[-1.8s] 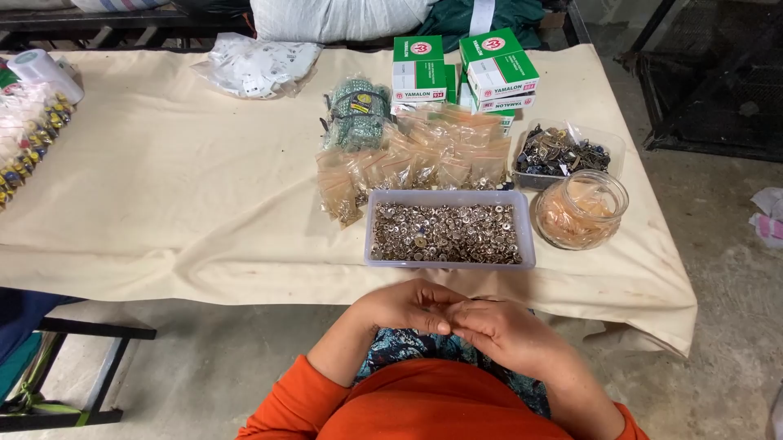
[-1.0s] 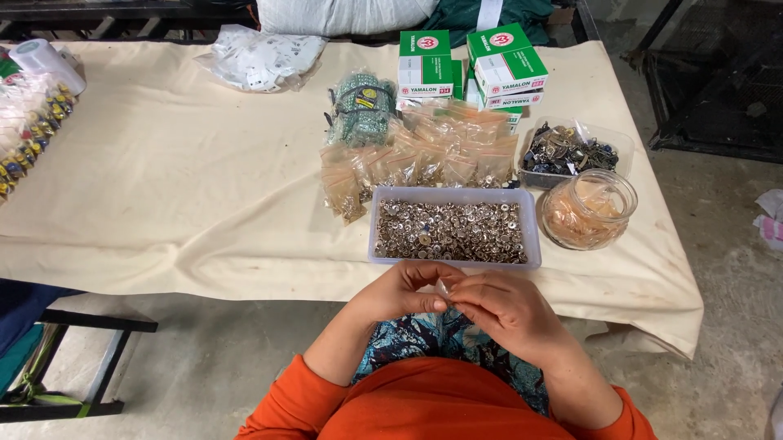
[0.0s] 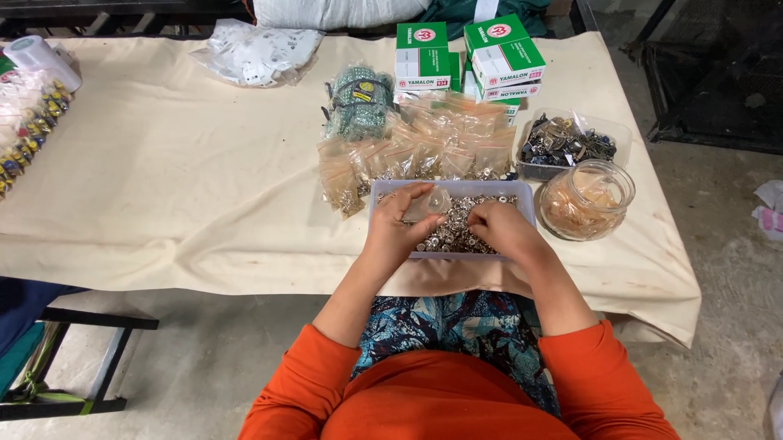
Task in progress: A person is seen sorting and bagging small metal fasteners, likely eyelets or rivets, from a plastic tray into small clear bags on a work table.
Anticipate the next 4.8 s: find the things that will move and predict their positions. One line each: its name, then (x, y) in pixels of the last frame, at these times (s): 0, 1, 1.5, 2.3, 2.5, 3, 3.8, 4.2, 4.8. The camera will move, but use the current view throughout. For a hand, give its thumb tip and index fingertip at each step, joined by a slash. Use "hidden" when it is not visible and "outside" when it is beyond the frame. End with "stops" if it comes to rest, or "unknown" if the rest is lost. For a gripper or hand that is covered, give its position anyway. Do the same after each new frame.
small clear zip bag: (427, 205) (429, 200) (424, 199) (437, 206) (440, 206) (436, 205) (433, 209) (439, 212) (442, 210)
left hand: (444, 220)/(431, 188) (450, 212)/(435, 184) (442, 210)/(426, 180) (454, 217)/(440, 188) (456, 217)/(443, 189) (453, 215)/(440, 187) (450, 219)/(435, 193) (455, 224)/(443, 196) (458, 222)/(446, 194)
right hand: (472, 231)/(471, 228) (461, 207)/(453, 195) (463, 221)/(458, 220) (466, 196)/(459, 187) (462, 196)/(452, 188) (467, 196)/(456, 189) (480, 217)/(472, 210) (481, 205)/(475, 196) (468, 205)/(461, 188)

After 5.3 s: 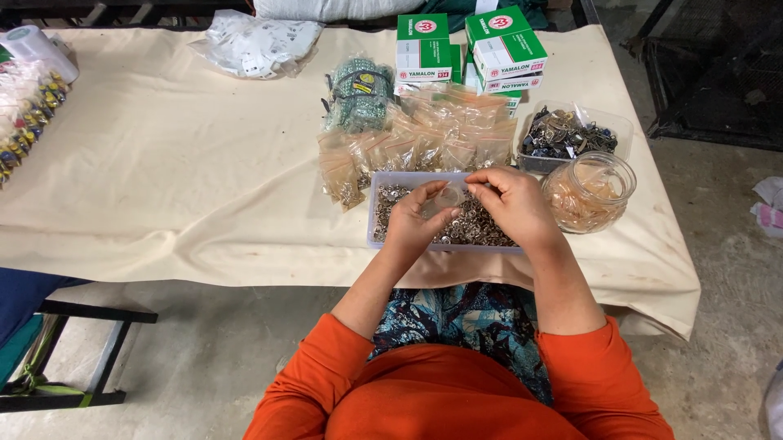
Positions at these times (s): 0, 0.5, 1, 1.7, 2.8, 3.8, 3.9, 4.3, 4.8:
small clear zip bag: (442, 200) (436, 198) (443, 201) (436, 197) (412, 188) (436, 201) (436, 201) (429, 197) (435, 202)
left hand: (459, 213)/(446, 184) (453, 207)/(439, 181) (458, 212)/(447, 184) (456, 207)/(442, 179) (428, 197)/(411, 170) (450, 213)/(439, 186) (451, 213)/(439, 185) (445, 207)/(432, 180) (449, 211)/(438, 186)
right hand: (474, 187)/(467, 180) (472, 219)/(467, 218) (474, 183)/(471, 171) (467, 191)/(462, 184) (448, 228)/(444, 221) (458, 189)/(452, 177) (452, 191)/(446, 178) (465, 235)/(461, 212) (470, 206)/(463, 202)

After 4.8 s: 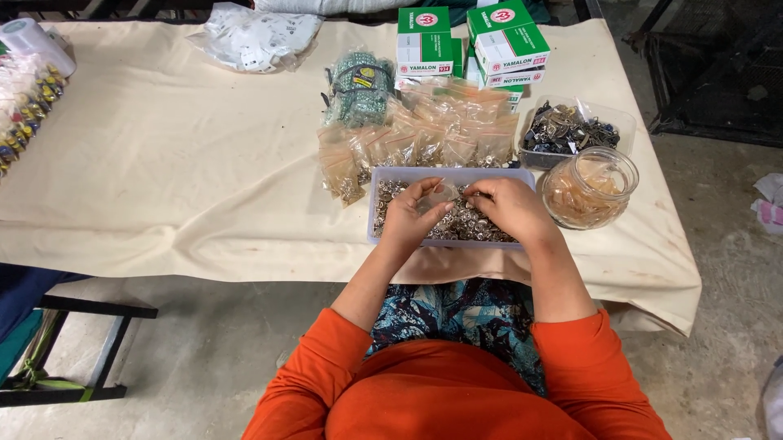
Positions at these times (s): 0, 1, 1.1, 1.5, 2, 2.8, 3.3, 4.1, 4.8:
right hand: (471, 201)/(464, 197) (464, 185)/(458, 175) (476, 197)/(470, 191) (473, 216)/(468, 213) (472, 182)/(470, 171) (454, 230)/(448, 221) (473, 196)/(471, 184) (468, 221)/(467, 202) (477, 189)/(472, 180)

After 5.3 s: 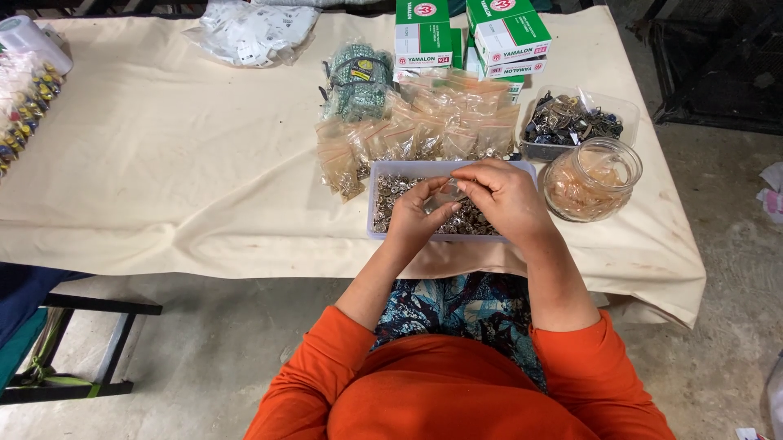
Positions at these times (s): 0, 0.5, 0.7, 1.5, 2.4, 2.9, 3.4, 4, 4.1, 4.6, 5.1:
small clear zip bag: (443, 196) (427, 185) (431, 188) (446, 195) (458, 202) (446, 183) (442, 184) (440, 212) (407, 190) (349, 144) (346, 145)
left hand: (459, 207)/(448, 180) (439, 194)/(428, 169) (443, 196)/(431, 171) (458, 206)/(448, 180) (466, 226)/(463, 181) (457, 207)/(453, 189) (451, 206)/(450, 200) (451, 215)/(462, 216) (417, 192)/(422, 194) (366, 162)/(367, 158) (353, 166)/(349, 136)
right hand: (461, 181)/(451, 174) (472, 219)/(474, 215) (476, 204)/(473, 199) (471, 185)/(463, 177) (470, 186)/(467, 185) (455, 223)/(459, 200) (465, 213)/(462, 195) (456, 236)/(454, 218) (467, 235)/(464, 213) (491, 257)/(483, 241) (628, 165)/(621, 158)

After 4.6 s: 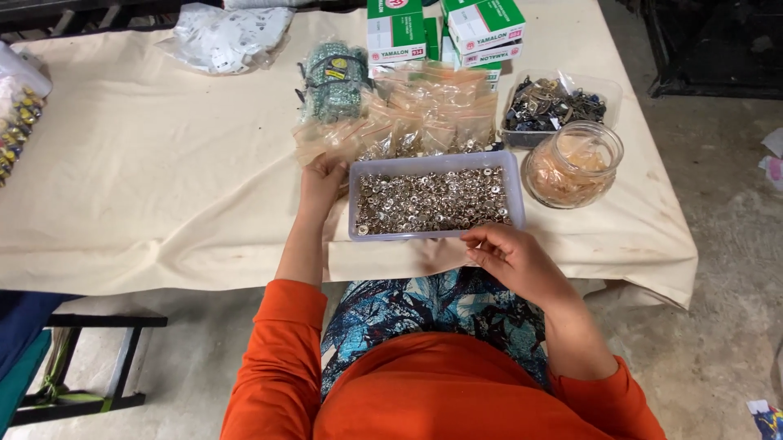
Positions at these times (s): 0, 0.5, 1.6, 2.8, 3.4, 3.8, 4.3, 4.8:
small clear zip bag: (324, 145) (321, 147) (316, 167) stops
small clear zip bag: hidden hidden (524, 170) (457, 221) (465, 222) (459, 249) (454, 226) (444, 219)
left hand: (345, 162)/(346, 158) (332, 168)/(325, 138) (479, 224)/(474, 177) (447, 211)/(447, 201) (437, 213)/(433, 203) (436, 225)/(434, 182) (443, 210)/(464, 205) (435, 206)/(450, 191)
right hand: (470, 252)/(461, 237) (607, 147)/(599, 140) (544, 168)/(540, 163) (482, 215)/(483, 207) (498, 207)/(498, 203) (481, 226)/(475, 221) (465, 239)/(461, 238) (474, 220)/(465, 205)

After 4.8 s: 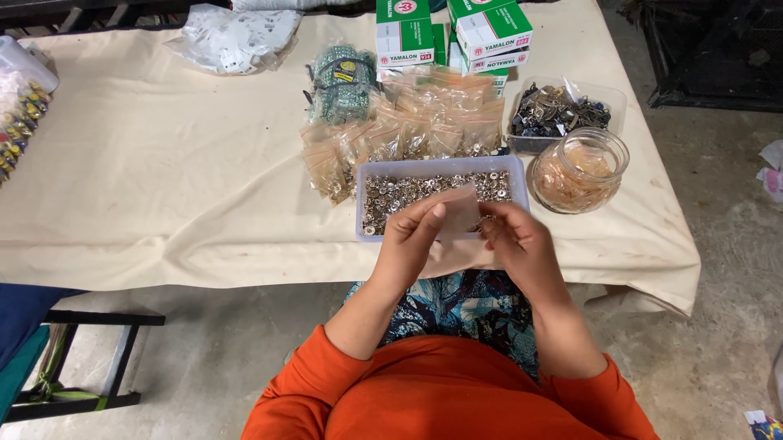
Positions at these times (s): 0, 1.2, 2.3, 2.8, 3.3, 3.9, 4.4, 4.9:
small clear zip bag: (454, 220) (461, 282) (431, 196) (438, 187) stops
left hand: (447, 207)/(461, 192) (468, 306)/(481, 267) (447, 216)/(440, 179) (454, 200)/(443, 169) stops
right hand: (484, 222)/(474, 207) (449, 299)/(470, 311) (462, 201)/(457, 196) (472, 178)/(469, 167) (461, 174)/(453, 166) (452, 216)/(455, 203) (469, 179)/(470, 172) (461, 176)/(457, 167)

